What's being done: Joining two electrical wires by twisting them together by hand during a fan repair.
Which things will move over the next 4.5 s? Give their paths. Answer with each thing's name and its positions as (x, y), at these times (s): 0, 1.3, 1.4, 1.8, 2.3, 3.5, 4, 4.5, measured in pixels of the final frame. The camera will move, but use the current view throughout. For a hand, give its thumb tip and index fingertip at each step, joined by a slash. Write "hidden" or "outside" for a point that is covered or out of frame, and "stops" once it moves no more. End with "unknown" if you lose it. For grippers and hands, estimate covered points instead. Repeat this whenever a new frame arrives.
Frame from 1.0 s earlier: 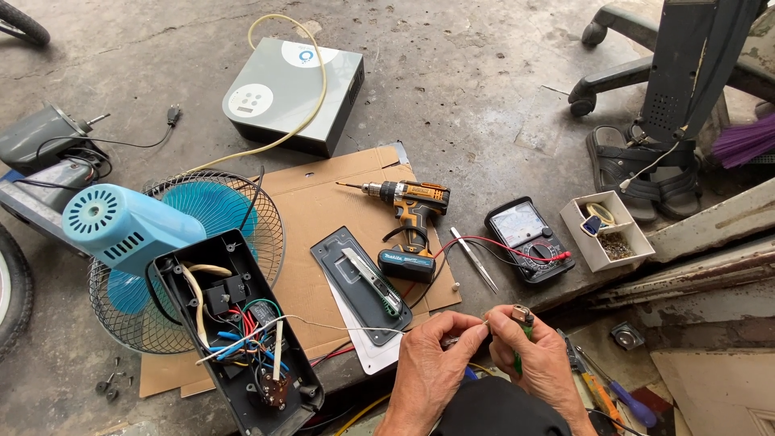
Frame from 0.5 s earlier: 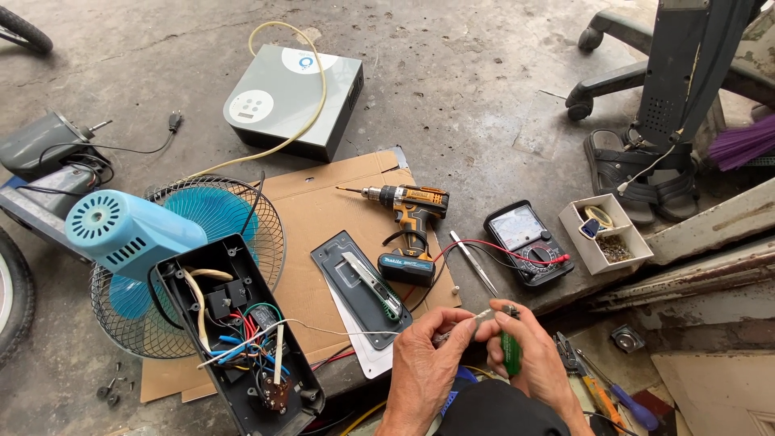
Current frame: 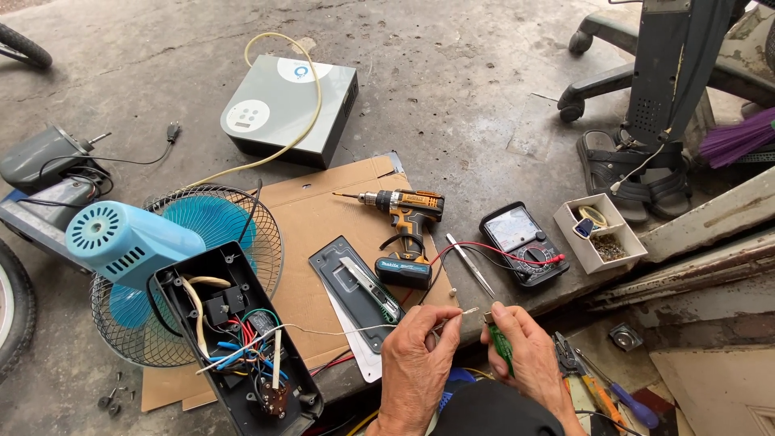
green lighter: (500, 340) (508, 336) (505, 336) (498, 343) (498, 342) (504, 330) (503, 319) (473, 269)
thin white wire: (341, 332) (336, 334) (337, 333) (337, 346) (338, 343) (339, 336) (332, 338) (324, 343)
left hand: (459, 326)/(459, 321) (458, 326)/(460, 324) (460, 325)/(462, 326) (461, 327)/(466, 326) (464, 330)/(468, 329) (465, 331)/(473, 336) (459, 339)/(465, 342) (430, 335)/(432, 334)
right hand: (502, 310)/(490, 321) (516, 301)/(488, 320) (516, 303)/(486, 309) (483, 321)/(467, 301) (494, 311)/(469, 301) (484, 316)/(481, 321) (480, 296)/(474, 303) (444, 297)/(446, 277)

